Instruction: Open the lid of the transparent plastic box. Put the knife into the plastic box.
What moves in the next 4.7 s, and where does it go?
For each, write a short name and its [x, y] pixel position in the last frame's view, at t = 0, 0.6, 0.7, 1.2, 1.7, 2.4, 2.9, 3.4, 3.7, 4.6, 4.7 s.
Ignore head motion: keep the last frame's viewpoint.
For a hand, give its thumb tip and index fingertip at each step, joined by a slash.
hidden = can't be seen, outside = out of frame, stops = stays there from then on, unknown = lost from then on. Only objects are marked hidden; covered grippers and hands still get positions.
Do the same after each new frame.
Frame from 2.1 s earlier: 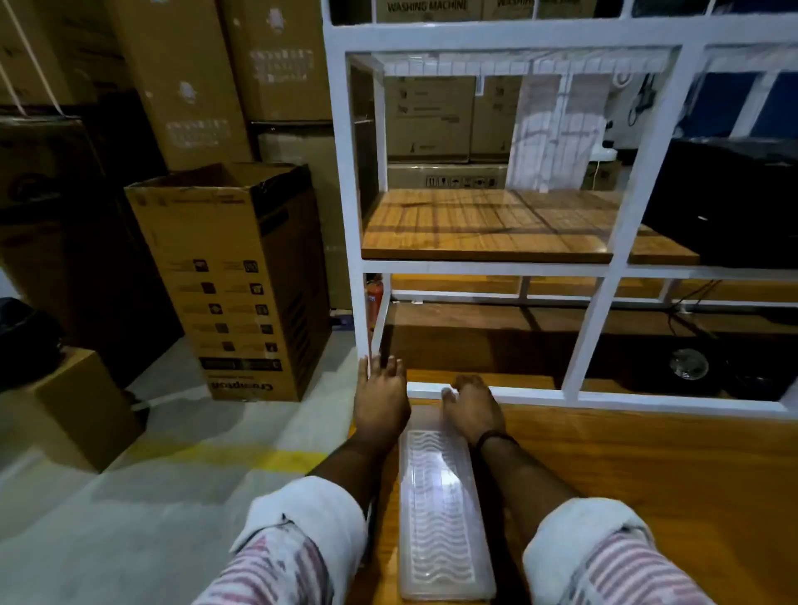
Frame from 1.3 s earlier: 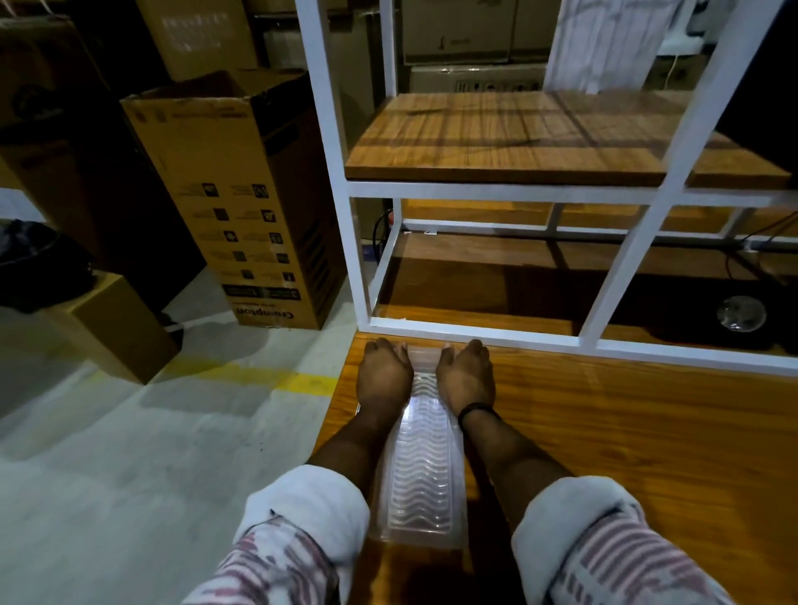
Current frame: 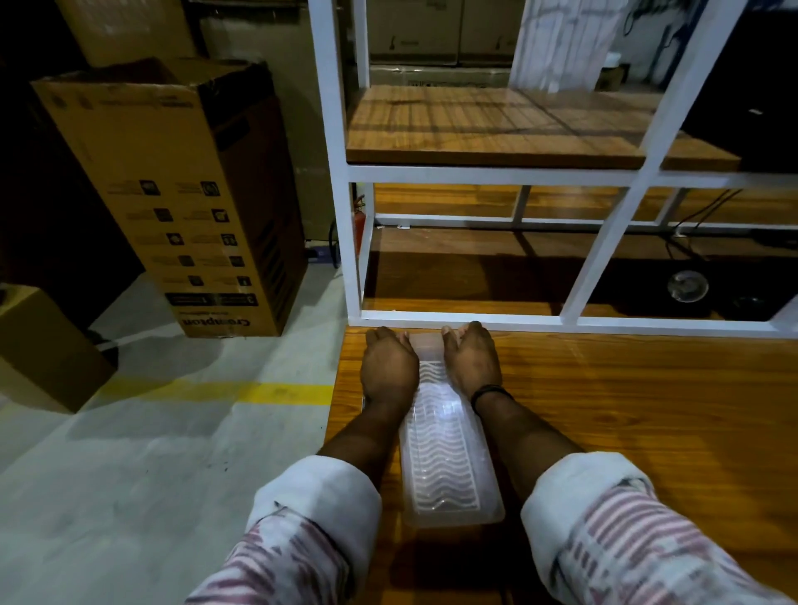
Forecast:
transparent plastic lid: [445, 424] [441, 428] [447, 432] [446, 431] [443, 435] [445, 437] [511, 430] [530, 431] stops
left hand: [401, 330]/[388, 334] [401, 378]/[401, 381] [405, 382]/[411, 387] [398, 409]/[405, 386] [383, 440]/[400, 416] [403, 447]/[406, 403] [413, 446]/[401, 404] [415, 444]/[403, 406] [409, 441]/[391, 409] [373, 435]/[352, 433] [372, 433]/[352, 433]
right hand: [446, 326]/[461, 335] [468, 368]/[480, 379] [468, 372]/[476, 382] [451, 386]/[472, 379] [390, 474]/[453, 399] [399, 453]/[453, 396] [526, 406]/[514, 381] [554, 440]/[554, 410] [550, 454]/[558, 435] [528, 440]/[539, 406] [522, 441]/[532, 403]

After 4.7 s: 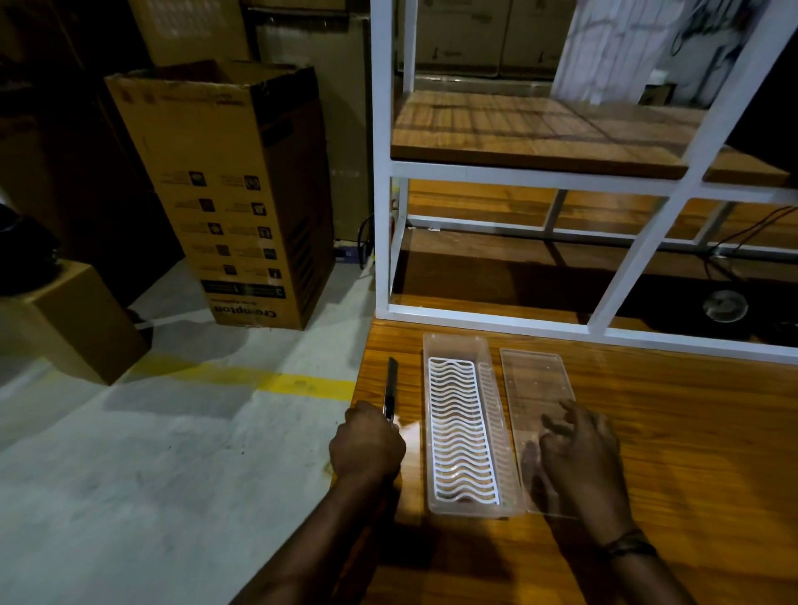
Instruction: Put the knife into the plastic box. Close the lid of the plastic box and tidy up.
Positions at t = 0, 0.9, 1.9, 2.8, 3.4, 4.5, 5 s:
transparent plastic lid: [545, 427] [545, 427] [545, 427] [545, 427] [545, 427] [548, 429] [516, 410]
utility knife: [390, 403] [405, 385] [478, 403] [473, 412] [455, 407] [456, 424] [456, 424]
left hand: [393, 419]/[373, 417] [406, 389]/[416, 395] [480, 487]/[490, 399] [465, 453]/[457, 388] [441, 442]/[437, 391] [441, 437]/[439, 392] [441, 435]/[438, 392]
right hand: [541, 440]/[554, 404] [506, 367]/[501, 356] [476, 382]/[465, 377] [468, 429]/[460, 389] [443, 434]/[443, 415] [532, 456]/[583, 445] [509, 412]/[489, 391]

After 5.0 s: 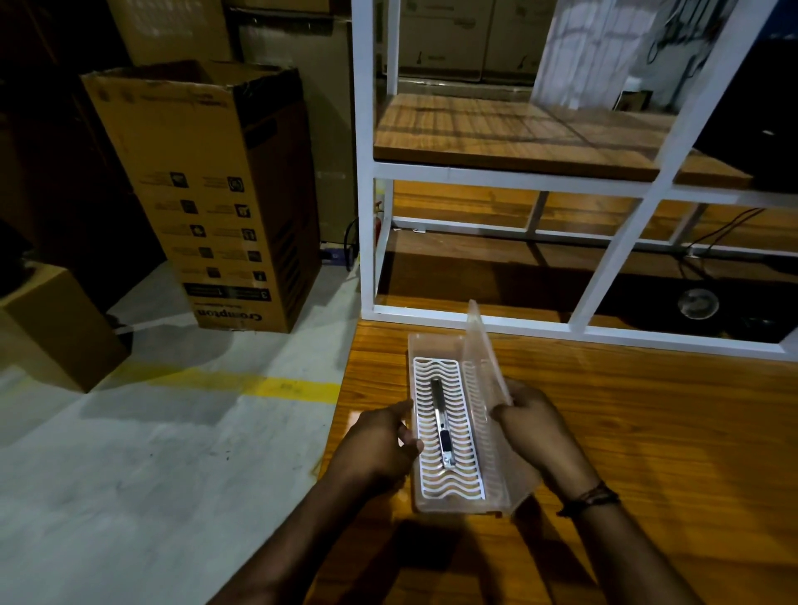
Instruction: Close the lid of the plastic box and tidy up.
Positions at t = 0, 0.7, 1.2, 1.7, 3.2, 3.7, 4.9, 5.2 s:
transparent plastic lid: [497, 405] [452, 417] [450, 414] [442, 410] stops
left hand: [426, 433]/[423, 391] [418, 445]/[410, 394] [407, 439]/[414, 395] [399, 438]/[399, 414] [402, 412]/[401, 409] [408, 405]/[400, 354] [411, 361]/[416, 331] [412, 358]/[416, 328]
right hand: [492, 409]/[473, 388] [409, 433]/[453, 385] [416, 437]/[448, 393] [452, 440]/[474, 401] [476, 418]/[474, 431] [471, 410]/[475, 370] [470, 367]/[463, 350] [462, 360]/[462, 335]

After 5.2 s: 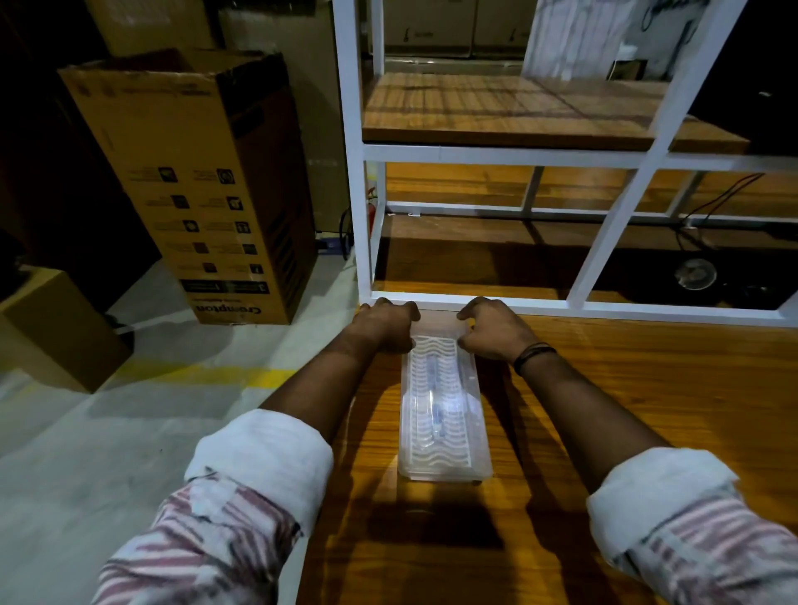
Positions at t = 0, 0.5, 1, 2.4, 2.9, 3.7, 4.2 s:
left hand: [411, 342]/[414, 311] [412, 350]/[412, 317] [406, 355]/[412, 345] [402, 466]/[413, 377] [401, 473]/[418, 419] [434, 483]/[422, 392] [430, 458]/[431, 364]
right hand: [461, 341]/[460, 316] [468, 344]/[461, 320] [466, 347]/[463, 346] [483, 467]/[468, 388] [478, 468]/[471, 423] [450, 479]/[453, 381] [448, 444]/[444, 357]

